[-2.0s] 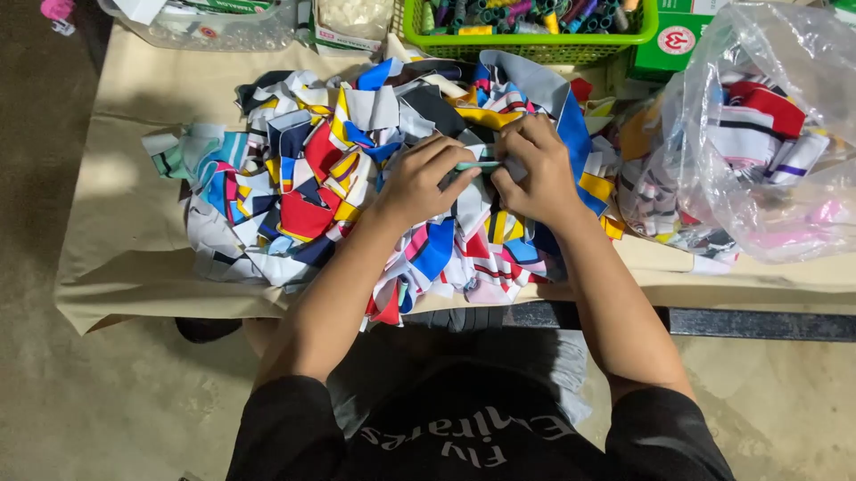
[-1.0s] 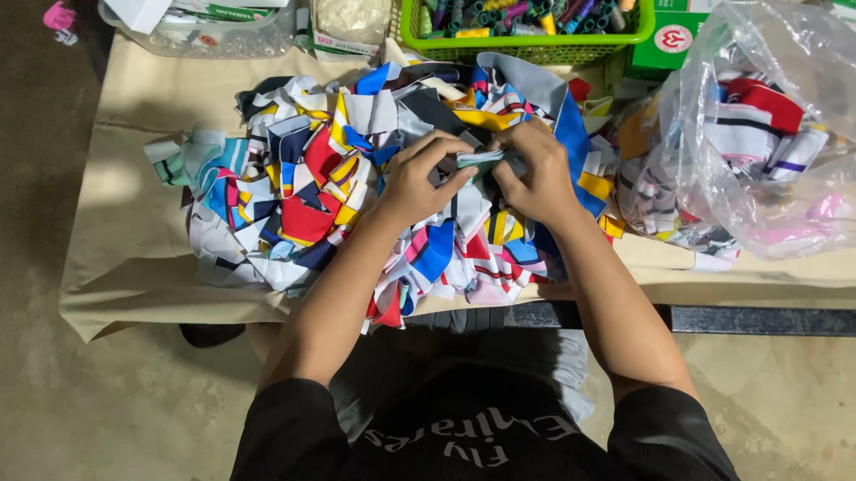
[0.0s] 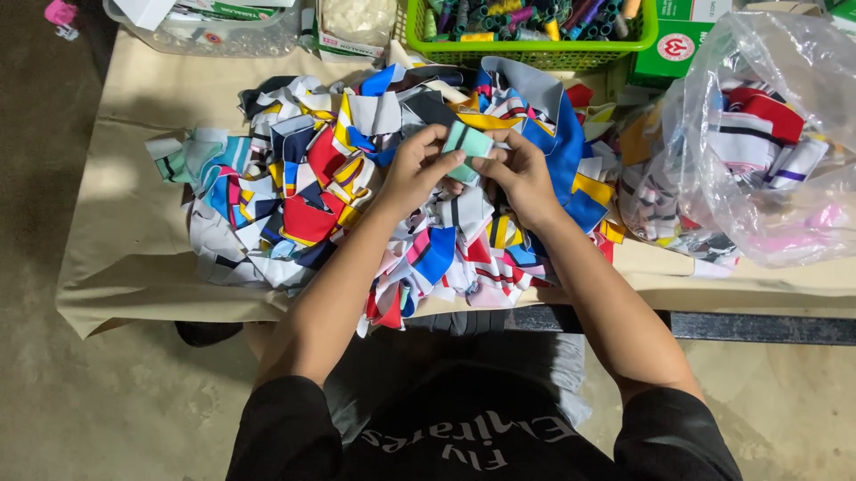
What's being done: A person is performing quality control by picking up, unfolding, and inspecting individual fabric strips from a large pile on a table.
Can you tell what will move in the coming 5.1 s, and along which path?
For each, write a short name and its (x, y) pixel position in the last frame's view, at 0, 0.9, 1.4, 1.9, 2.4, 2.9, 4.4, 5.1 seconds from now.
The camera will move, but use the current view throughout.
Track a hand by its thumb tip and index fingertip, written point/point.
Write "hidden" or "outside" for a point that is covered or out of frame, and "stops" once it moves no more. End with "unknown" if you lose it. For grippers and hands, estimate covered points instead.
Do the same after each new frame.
mint green fabric strip with black stripe: (467, 150) (466, 162) (468, 162) (471, 149) (475, 152) (836, 157) (741, 113) (741, 113)
blue fabric piece with pink edge: hidden hidden hidden hidden hidden hidden (498, 164) (471, 183)
left hand: (465, 153)/(465, 148) (461, 161)/(463, 150) (456, 159)/(461, 150) (458, 167)/(457, 156) (468, 160)/(468, 151) (461, 163)/(465, 163) (353, 210)/(357, 193) (412, 137)/(407, 130)
right hand: (474, 162)/(477, 142) (477, 158)/(469, 148) (486, 159)/(469, 148) (486, 153)/(474, 137) (485, 156)/(489, 145) outside/(820, 225) (513, 167)/(515, 157) (498, 213)/(490, 183)

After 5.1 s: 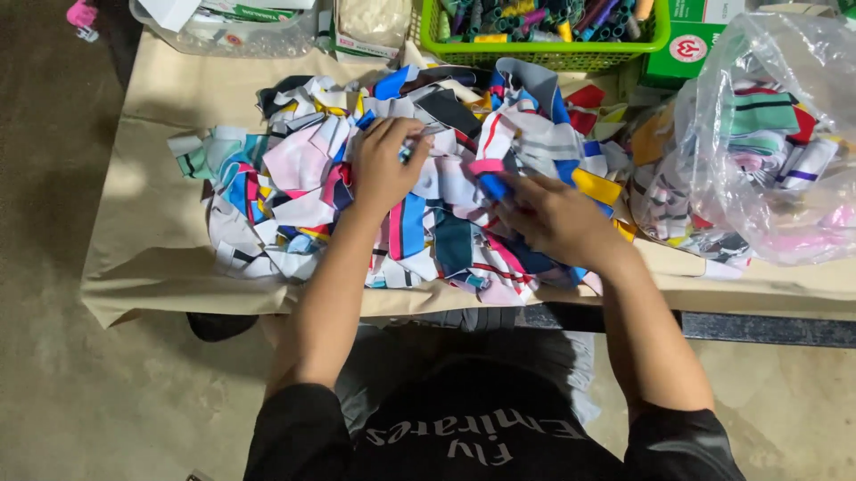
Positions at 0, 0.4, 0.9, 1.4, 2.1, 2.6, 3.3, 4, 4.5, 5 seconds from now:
blue fabric piece with pink edge: (491, 179) (466, 189) stops
left hand: (429, 135)/(425, 128) (411, 130)/(405, 135) (459, 104)/(461, 93) (493, 121)/(491, 112) (439, 111)/(424, 94) (438, 111)/(415, 60) (491, 160)/(498, 131) (506, 134)/(513, 106) (397, 119)/(396, 121) (517, 208)/(521, 196)
right hand: (513, 212)/(506, 182) (545, 138)/(547, 127) (552, 150)/(555, 101) (521, 146)/(544, 103) (518, 148)/(520, 113) (516, 151)/(494, 138) (507, 166)/(538, 99) (533, 137)/(564, 93) (500, 155)/(515, 152) (494, 174)/(495, 156)

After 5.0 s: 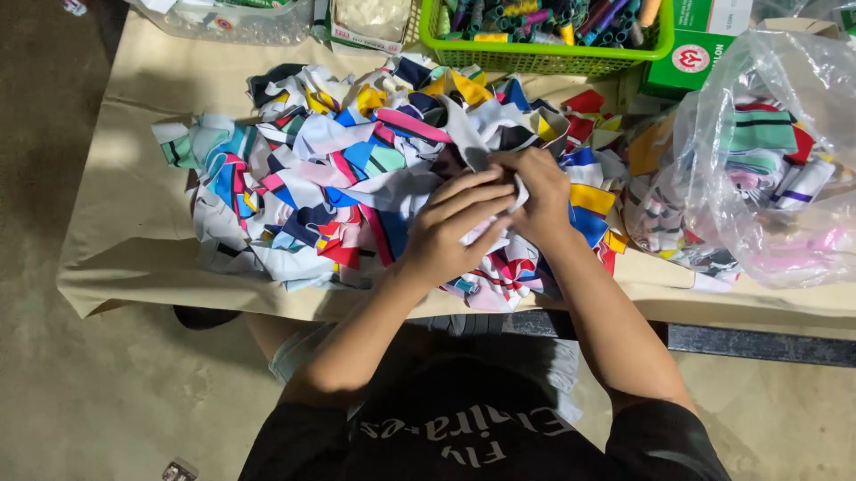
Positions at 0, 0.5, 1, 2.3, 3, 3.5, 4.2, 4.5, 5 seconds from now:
left hand: (510, 218)/(514, 206) (421, 306)/(427, 282) (228, 358)/(204, 371) (244, 351)/(212, 339) (244, 343)/(219, 329) (433, 338)/(430, 331) (336, 125)/(342, 123) (305, 122)/(280, 76) (462, 179)/(495, 167)
right hand: (487, 182)/(489, 163) (483, 168)/(495, 144) (487, 171)/(483, 151) (489, 180)/(479, 161) (485, 181)/(479, 162) (497, 173)/(503, 154) (472, 187)/(470, 172) (475, 184)/(472, 166) (469, 181)/(497, 118)

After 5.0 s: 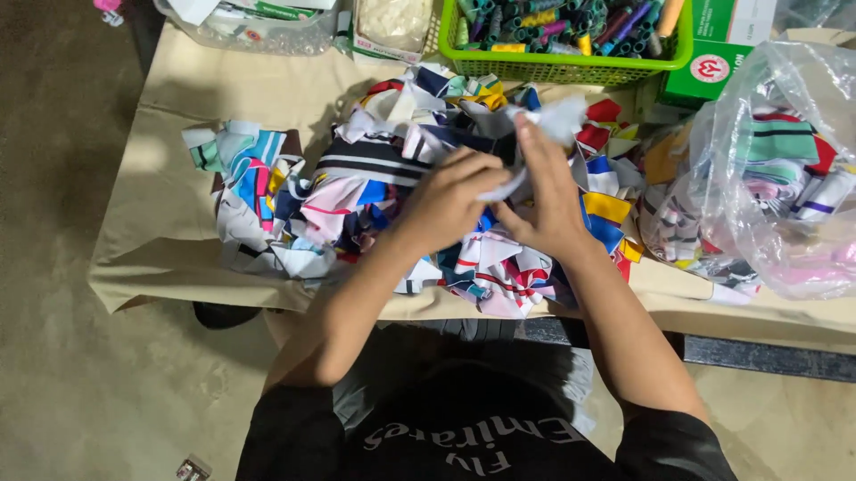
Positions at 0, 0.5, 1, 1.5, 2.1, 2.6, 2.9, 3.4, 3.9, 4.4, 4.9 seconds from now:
white fabric strip with black and yellow stripes: (374, 160) (374, 160) (374, 160) (427, 168) (415, 138) stops
white fabric strip with red stripes: hidden hidden hidden hidden hidden (495, 230) (495, 230) (499, 229) (477, 274) (506, 275) (546, 242)
blue fabric piece with pink edge: (472, 212) (472, 212) (472, 212) (472, 212) (514, 160) (500, 177) (495, 204) (495, 204) (495, 204) (495, 204) hidden
left hand: (480, 188)/(513, 177) (408, 131)/(392, 106) (319, 128)/(300, 81) (411, 125)/(408, 123) (406, 201)/(408, 194) (385, 225)/(390, 207) (389, 233)/(380, 219) (481, 246)/(486, 221) (484, 272)/(486, 255) (505, 312)/(513, 307) (503, 203)/(522, 201)
right hand: (488, 191)/(518, 130) (510, 175)/(513, 166) (486, 201)/(478, 190) (494, 183)/(496, 173) (524, 162)/(533, 163) (515, 190)/(523, 161) (515, 218)/(531, 186) (526, 236)/(518, 234) (487, 313)/(475, 290) (514, 254)/(499, 259) (573, 276)/(545, 299)

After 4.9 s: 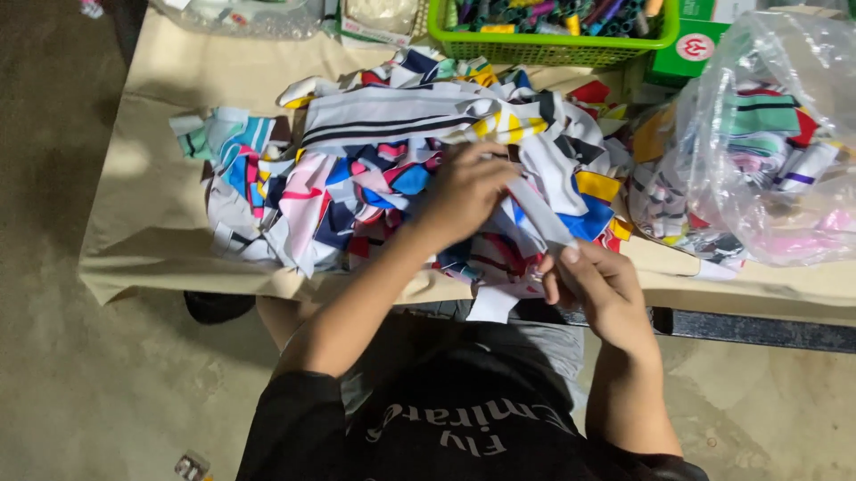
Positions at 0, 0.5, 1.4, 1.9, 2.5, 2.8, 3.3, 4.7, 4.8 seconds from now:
white fabric strip with black and yellow stripes: (401, 115) (401, 115) (401, 115) (401, 115) (401, 115) (401, 115) (401, 115) (383, 135) (381, 135)
white fabric strip with red stripes: (540, 218) (538, 192) (554, 231) (554, 231) (554, 231) (554, 231) hidden hidden hidden
left hand: (497, 182)/(516, 179) (472, 158)/(479, 150) (496, 185)/(495, 158) (484, 174)/(491, 143) (420, 195)/(446, 117) (427, 200)/(431, 123) (463, 190)/(462, 154) (458, 196)/(454, 182) (457, 195)/(453, 183)
right hand: (568, 249)/(541, 273) (579, 182)/(568, 203) (443, 186)/(459, 172) (449, 167)/(460, 177) (428, 206)/(439, 120) (427, 205)/(432, 143) (525, 197)/(515, 159) (510, 141)/(508, 133) (506, 127)/(502, 123)

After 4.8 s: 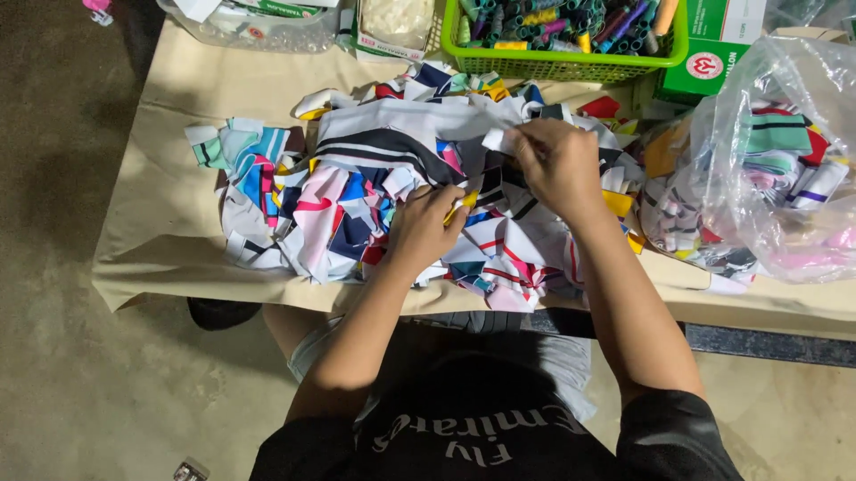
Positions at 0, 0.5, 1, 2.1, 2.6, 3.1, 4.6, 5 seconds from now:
white fabric strip with single black stripe: (435, 123) (436, 176) (414, 186) (589, 253) (511, 217) (513, 205) (484, 202) (495, 196)
left hand: (465, 207)/(462, 196) (469, 191)/(502, 183) (318, 139)/(327, 110) (490, 211)/(498, 196) (494, 135)/(497, 148) (486, 148)/(491, 138) (489, 142)/(496, 136) (492, 177)/(501, 171)
right hand: (515, 142)/(511, 138) (489, 254)/(493, 263) (558, 258)/(561, 257) (727, 253)/(706, 240) (526, 144)/(531, 147) (515, 154)/(514, 157) (488, 225)/(491, 208) (464, 234)/(482, 196)

